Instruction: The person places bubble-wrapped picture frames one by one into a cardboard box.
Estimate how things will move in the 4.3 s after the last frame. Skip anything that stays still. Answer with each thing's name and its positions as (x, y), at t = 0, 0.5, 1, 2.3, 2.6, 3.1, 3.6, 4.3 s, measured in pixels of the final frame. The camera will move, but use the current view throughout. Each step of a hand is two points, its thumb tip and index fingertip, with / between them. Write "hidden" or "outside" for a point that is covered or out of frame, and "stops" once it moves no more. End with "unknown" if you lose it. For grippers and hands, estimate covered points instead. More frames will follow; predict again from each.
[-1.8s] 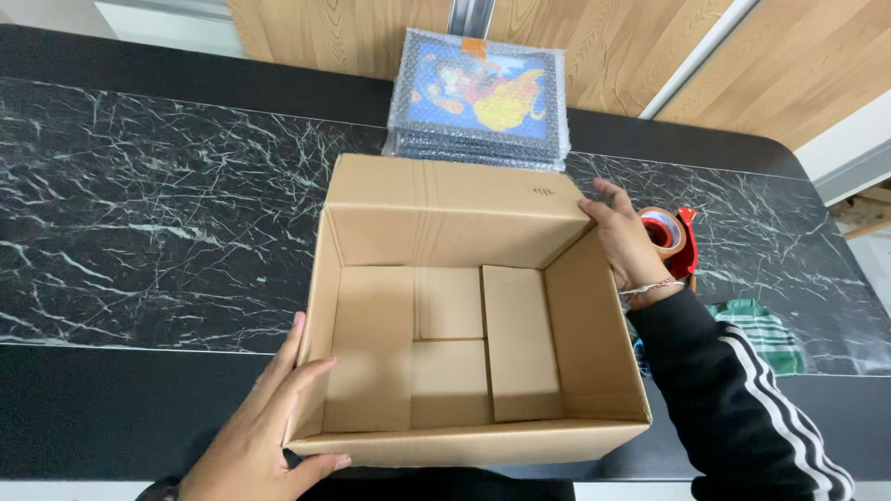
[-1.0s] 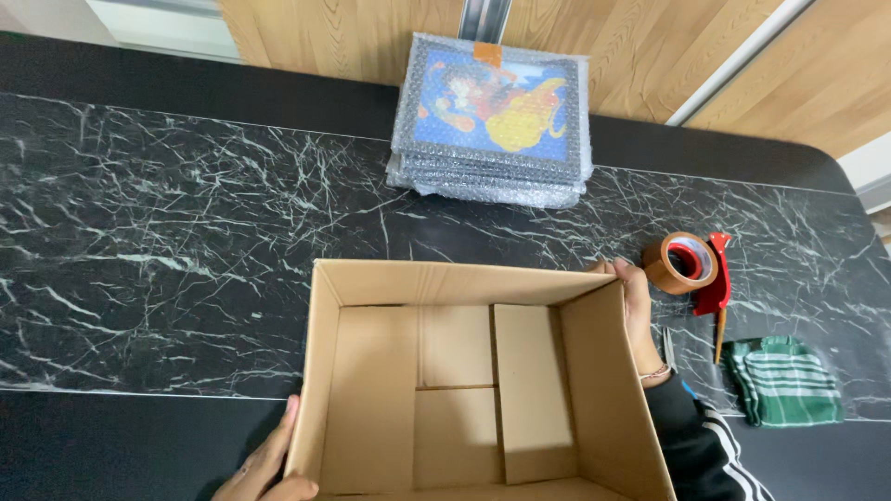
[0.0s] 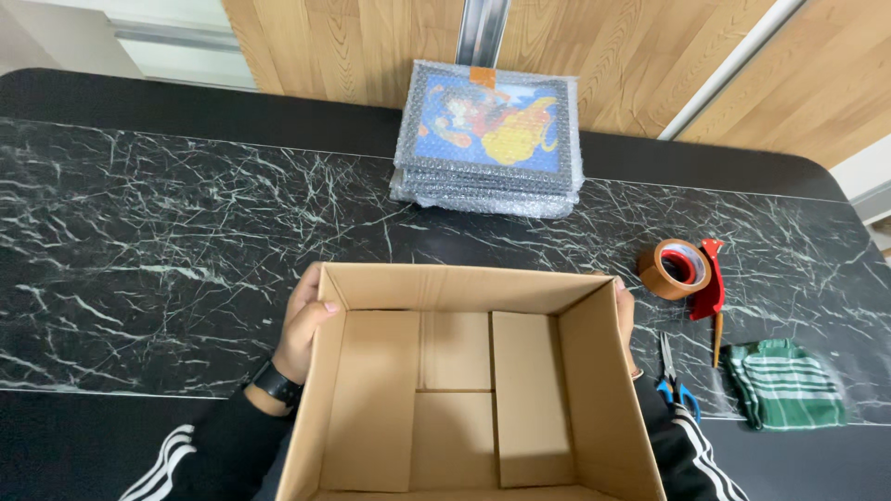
open cardboard box: (465, 390) (474, 364) stops
bubble-wrapped frame with blue and yellow cartoon: (490, 125) (490, 125) (491, 127) (492, 123) (491, 124) (494, 109) (499, 102) (541, 93)
left hand: (335, 307)/(345, 273) (326, 195)/(372, 220) (426, 148)/(406, 156) (453, 177)/(406, 108) (439, 179)/(433, 164) (426, 138)/(436, 110) (411, 118)/(421, 99) (455, 156)/(415, 48)
right hand: (637, 265)/(564, 269) (661, 221)/(591, 236) (559, 160)/(573, 164) (543, 149)/(578, 145) (538, 195)/(535, 149) (544, 159)/(544, 133) (539, 152)/(564, 129) (622, 120)/(613, 109)

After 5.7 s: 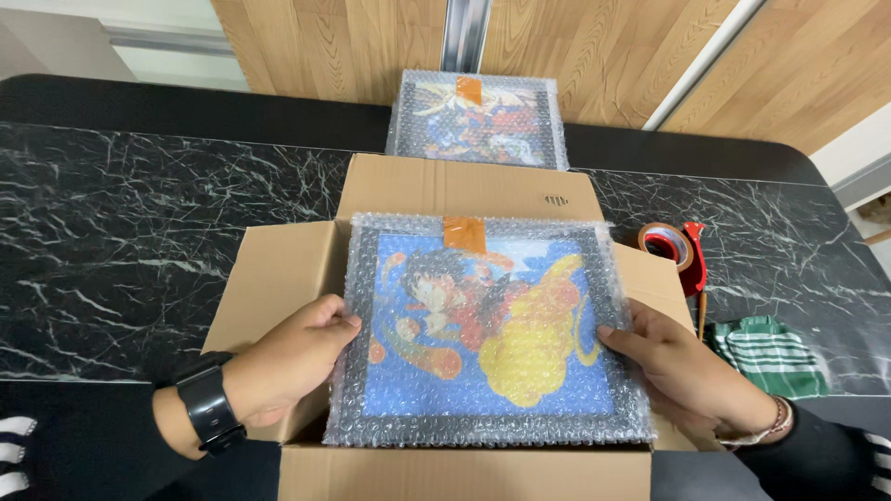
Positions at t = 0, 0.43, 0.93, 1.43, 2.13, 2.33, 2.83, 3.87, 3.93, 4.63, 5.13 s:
bubble-wrapped frame with blue and yellow cartoon: (486, 328) (478, 343) (473, 337) (460, 358) stops
left hand: (354, 319)/(364, 330) (362, 338)/(335, 338) (368, 344)/(367, 348) (353, 399)/(353, 381) (441, 378)/(368, 313) (428, 393)/(427, 320) (390, 375)/(380, 359) (358, 441)/(362, 433) (359, 434)/(365, 427) (420, 57)/(411, 86) (428, 88)/(408, 108)
right hand: (598, 328)/(571, 307) (589, 350)/(575, 336) (566, 353)/(548, 334) (533, 376)/(522, 340) (528, 364)/(545, 311) (549, 357)/(544, 317) (545, 401)/(574, 395) (588, 470)/(554, 393) (596, 452)/(556, 374) (581, 44)/(568, 64) (542, 139)/(561, 149)

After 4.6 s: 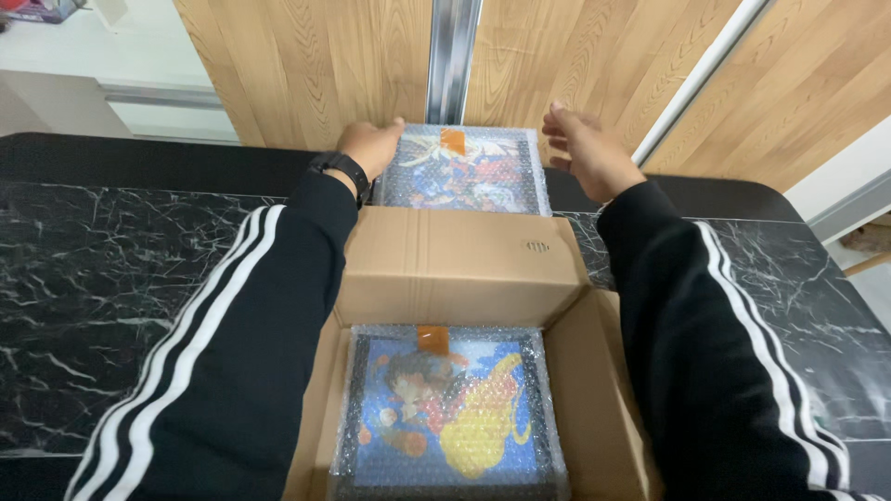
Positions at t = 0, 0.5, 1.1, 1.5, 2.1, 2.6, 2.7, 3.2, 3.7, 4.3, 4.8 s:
bubble-wrapped frame with multicolored dragon artwork: (461, 175) (458, 174) (460, 172) (462, 169) (467, 155) (476, 146) (478, 140) (474, 142) (477, 229) (497, 372) (479, 402)
left hand: (404, 118)/(395, 144) (412, 145)/(394, 163) (415, 160)/(388, 174) (416, 167)/(383, 180) (419, 160)/(401, 163) (416, 140)/(404, 141) (414, 133)/(404, 135) (404, 139)/(397, 145) (369, 272)/(380, 248) (354, 327)/(353, 296) (358, 338)/(353, 315)
right hand: (553, 108)/(543, 124) (524, 187)/(544, 196) (530, 201)/(545, 211) (529, 200)/(547, 204) (535, 195)/(550, 199) (550, 161)/(541, 182) (555, 153)/(541, 172) (560, 145)/(548, 153) (593, 266)/(574, 246) (654, 425)/(572, 342) (582, 366)/(573, 351)

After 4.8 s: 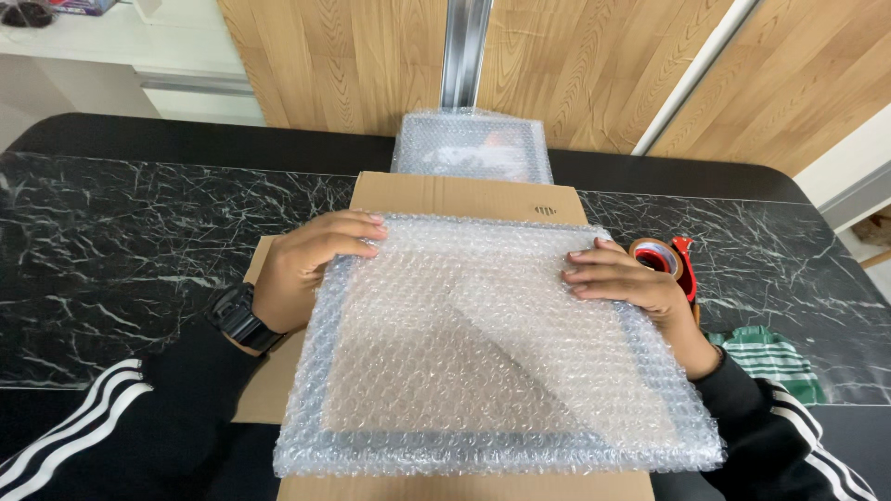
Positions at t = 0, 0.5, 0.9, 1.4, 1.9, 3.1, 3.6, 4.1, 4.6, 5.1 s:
bubble-wrapped frame with multicolored dragon artwork: (490, 338) (526, 247) (510, 244) (487, 265) (490, 288) (486, 314) (485, 338) (474, 354) (467, 362) (464, 365)
left hand: (381, 276)/(377, 255) (390, 299)/(392, 259) (399, 293)/(409, 268) (381, 253)/(399, 256) (381, 240)/(416, 259) (366, 306)/(379, 317) (364, 334)/(352, 324) (362, 382)/(364, 367) (368, 382)/(365, 377) (368, 387)/(359, 381)
right hand: (585, 308)/(577, 294) (612, 293)/(659, 312) (624, 272)/(618, 256) (581, 256)/(568, 272) (584, 269)/(571, 285) (593, 315)/(576, 321) (579, 337)/(574, 330) (558, 374)/(573, 383) (544, 379)/(572, 356) (534, 378)/(559, 356)

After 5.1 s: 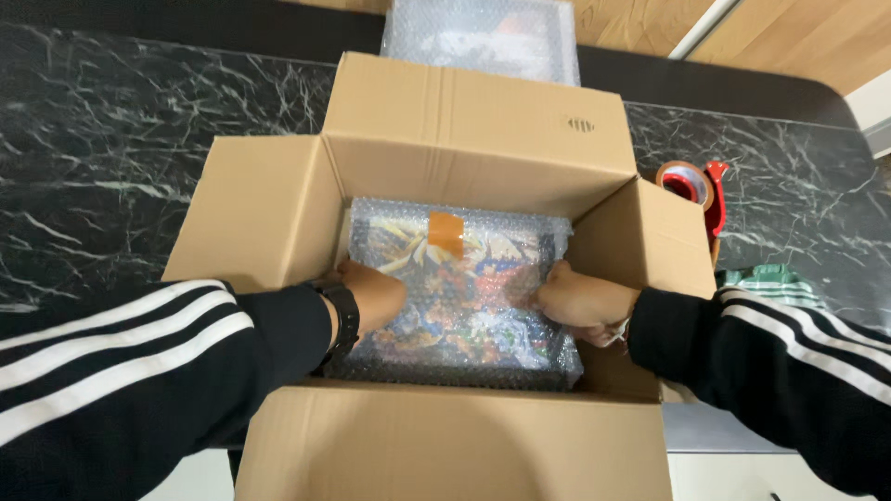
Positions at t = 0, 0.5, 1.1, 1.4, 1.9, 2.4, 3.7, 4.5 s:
bubble-wrapped frame with gray, white and orange picture: (480, 45) (480, 45) (480, 45) (480, 45) (480, 45) (480, 45) (493, 50) (499, 35)
left hand: (357, 309)/(347, 304) (355, 331)/(351, 312) (441, 271)/(472, 227) (422, 267)/(450, 229) (391, 246)/(400, 221) (426, 4)/(415, 28) (416, 70)/(402, 80) (410, 60)/(408, 57)
right hand: (537, 314)/(563, 290) (515, 308)/(565, 261) (501, 366)/(486, 229) (531, 363)/(516, 232) (557, 356)/(542, 235) outside (565, 77)/(578, 92) (575, 52)/(573, 63)

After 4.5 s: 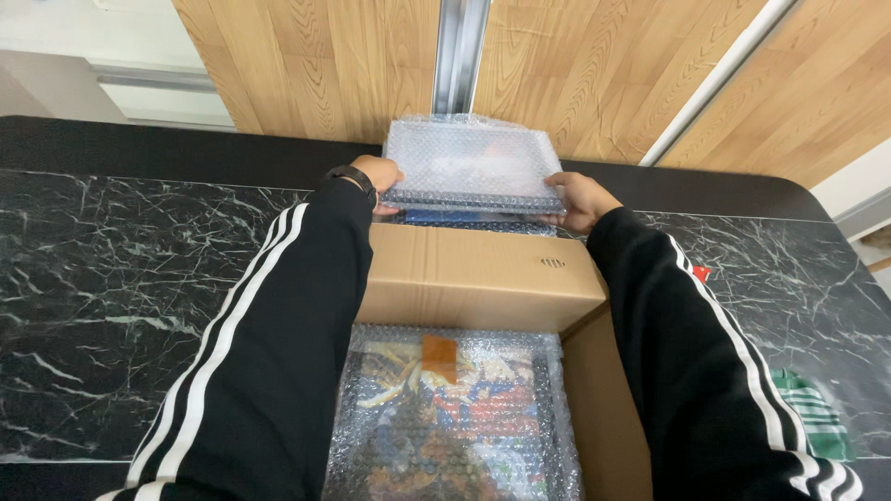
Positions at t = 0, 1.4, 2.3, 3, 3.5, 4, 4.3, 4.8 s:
bubble-wrapped frame with gray, white and orange picture: (471, 166) (468, 175) (462, 143) (461, 238) (479, 257) (496, 248) (505, 273) (469, 292)
left hand: (393, 184)/(392, 181) (396, 197)/(389, 188) (355, 160)/(362, 168) (391, 135)/(392, 144) (433, 133)/(429, 140) (396, 97)/(398, 132) (402, 257)/(394, 277) (399, 350)/(390, 304)
right hand: (539, 180)/(540, 185) (529, 201)/(529, 194) (528, 142)/(524, 139) (533, 323)/(513, 303) (545, 376)/(533, 371) (564, 359)/(538, 343) (568, 364)/(544, 347) (532, 421)/(512, 407)

